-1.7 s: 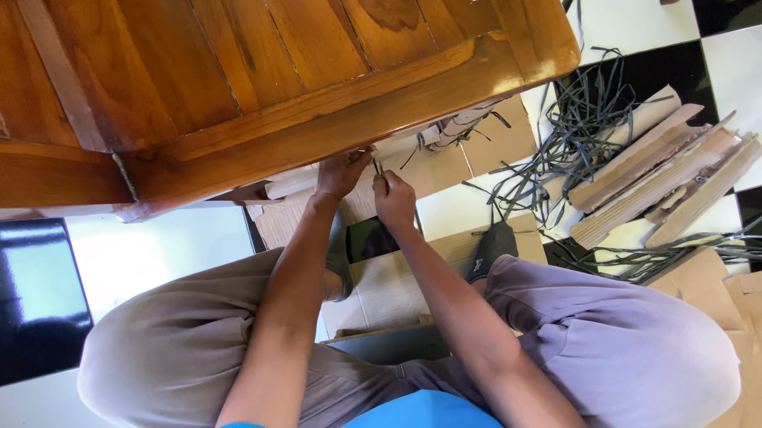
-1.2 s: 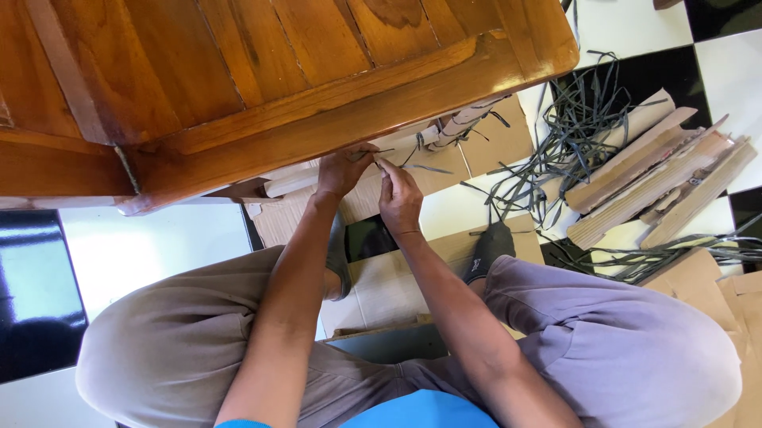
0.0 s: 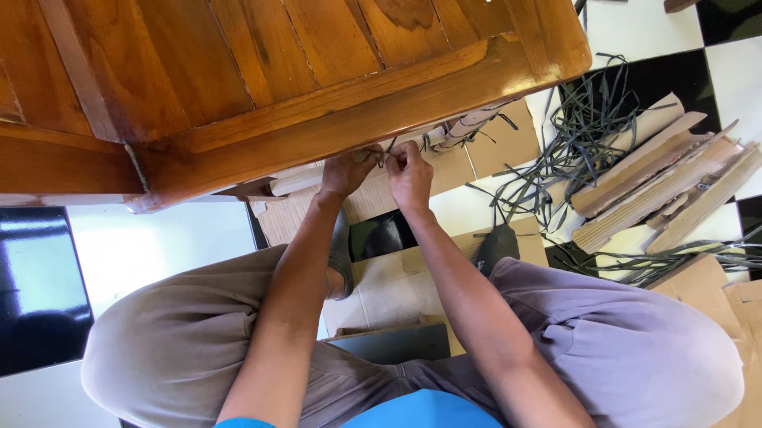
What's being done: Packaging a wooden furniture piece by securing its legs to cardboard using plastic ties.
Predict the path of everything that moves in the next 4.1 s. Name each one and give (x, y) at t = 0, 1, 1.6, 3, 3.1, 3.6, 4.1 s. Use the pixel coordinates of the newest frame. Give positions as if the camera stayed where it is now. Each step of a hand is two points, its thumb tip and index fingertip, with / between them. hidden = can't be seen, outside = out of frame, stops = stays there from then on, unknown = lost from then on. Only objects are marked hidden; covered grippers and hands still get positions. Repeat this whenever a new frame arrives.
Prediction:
left hand: (388, 157)/(374, 154) (389, 155)/(376, 155) (376, 159)/(375, 153) (358, 146)/(357, 142) (356, 145)/(355, 142) (368, 148)/(371, 156) (364, 149)/(367, 160)
right hand: (388, 157)/(392, 155) (384, 162)/(384, 160) (385, 162)/(385, 159) (388, 176)/(381, 171) stops

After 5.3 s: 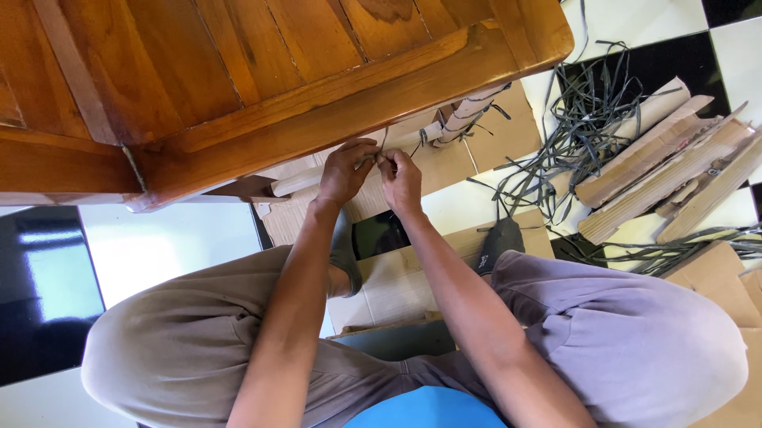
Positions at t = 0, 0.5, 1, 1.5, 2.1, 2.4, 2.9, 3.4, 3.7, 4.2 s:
left hand: (372, 163)/(381, 153) (375, 158)/(378, 154) (373, 157)/(378, 153) (371, 159)/(374, 154) (373, 150)/(372, 150) (366, 146)/(365, 146) (358, 140)/(357, 148) (367, 153)/(366, 146) (364, 147)/(363, 143) (362, 142)/(362, 145)
right hand: (380, 159)/(380, 160) (383, 158)/(387, 159) (382, 161)/(378, 155) (381, 162)/(381, 157) (379, 162)/(380, 157) (376, 171)/(377, 165) (378, 177)/(376, 176) (378, 178)/(374, 176) (380, 179)/(376, 179) (376, 185)/(377, 185)

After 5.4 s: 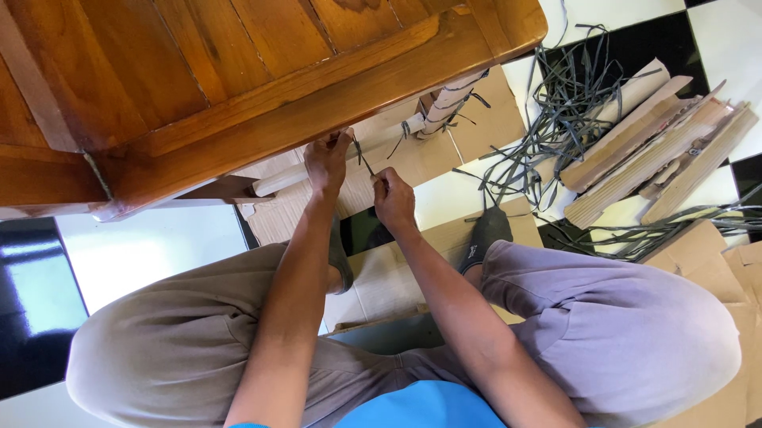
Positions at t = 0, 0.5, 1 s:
left hand: (349, 136)/(348, 140) (342, 132)/(342, 138) (358, 164)/(358, 166)
right hand: (375, 180)/(376, 182) (389, 179)/(388, 178) (413, 199)/(413, 200)

